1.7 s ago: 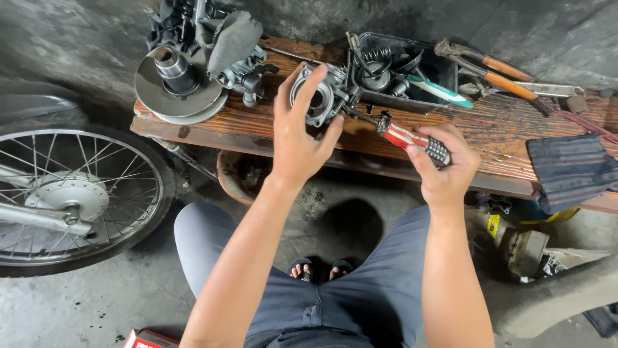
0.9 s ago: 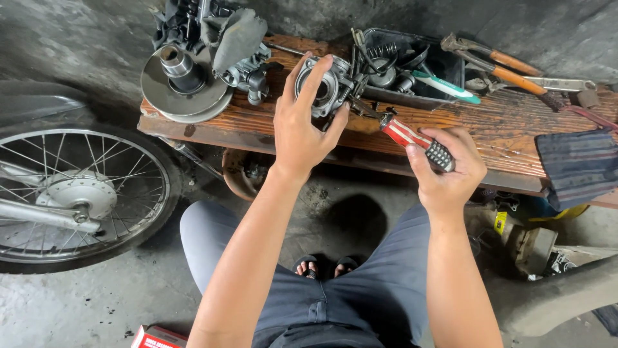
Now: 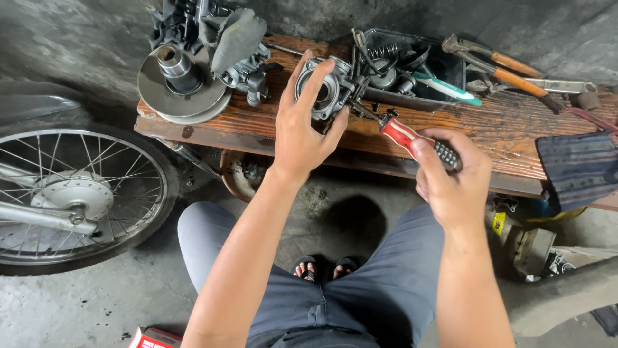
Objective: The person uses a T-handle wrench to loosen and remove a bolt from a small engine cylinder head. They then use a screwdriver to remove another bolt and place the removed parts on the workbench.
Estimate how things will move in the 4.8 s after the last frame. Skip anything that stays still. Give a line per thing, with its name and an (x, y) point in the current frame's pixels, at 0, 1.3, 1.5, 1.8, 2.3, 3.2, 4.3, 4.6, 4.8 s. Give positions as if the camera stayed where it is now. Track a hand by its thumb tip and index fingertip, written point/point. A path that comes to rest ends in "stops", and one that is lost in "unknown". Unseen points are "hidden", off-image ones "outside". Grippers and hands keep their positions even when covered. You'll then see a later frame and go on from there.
right hand: (417, 142)/(418, 139) (428, 133)/(432, 117) (433, 127)/(410, 146) (403, 150)/(413, 127) (422, 148)/(462, 115) (438, 139)/(459, 108) (445, 136)/(454, 112) (425, 150)/(457, 108) (418, 154)/(465, 113)

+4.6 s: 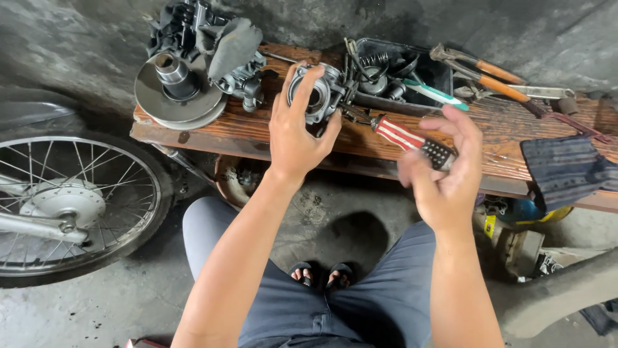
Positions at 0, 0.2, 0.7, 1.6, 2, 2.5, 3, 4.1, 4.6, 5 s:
right hand: (416, 152)/(445, 112) (410, 156)/(452, 116) (404, 155)/(447, 117) (430, 147)/(451, 114) (412, 155)/(450, 120) (429, 146)/(446, 117) (419, 150)/(459, 116) (411, 160)/(449, 122) (405, 156)/(450, 127) (405, 159)/(446, 130)

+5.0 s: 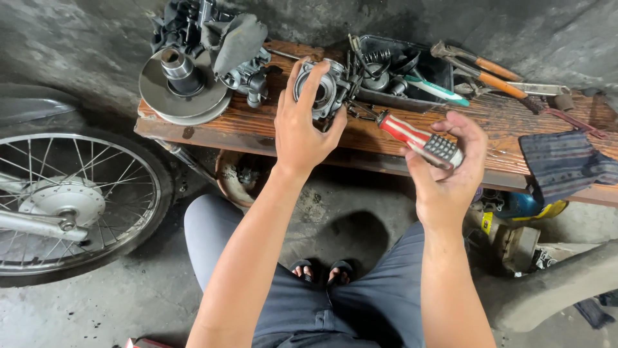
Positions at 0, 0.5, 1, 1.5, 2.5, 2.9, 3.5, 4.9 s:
screwdriver with stars-and-stripes handle: (405, 132) (400, 136) (403, 134) (404, 132) (405, 134) (404, 134) (405, 136) (452, 135)
right hand: (409, 150)/(450, 120) (430, 139)/(446, 120) (407, 150)/(450, 119) (414, 144)/(450, 120) (407, 146)/(448, 122) (418, 148)/(445, 122) (421, 150)/(434, 136) (465, 148)/(460, 131)

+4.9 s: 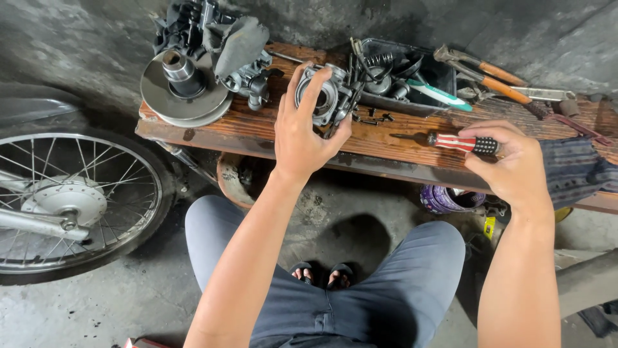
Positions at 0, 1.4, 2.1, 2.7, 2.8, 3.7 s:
small round metal cover with spring: (342, 113) (342, 116) (352, 118) (404, 114) (404, 115) (396, 114)
left hand: (347, 116)/(330, 74) (343, 121)/(329, 69) (363, 135)/(329, 72) (344, 112)/(327, 72) stops
right hand: (467, 155)/(462, 138) (335, 122)/(350, 110) (350, 126)/(360, 113) (405, 114)/(411, 107) (406, 112)/(408, 105) (402, 108)/(398, 100)

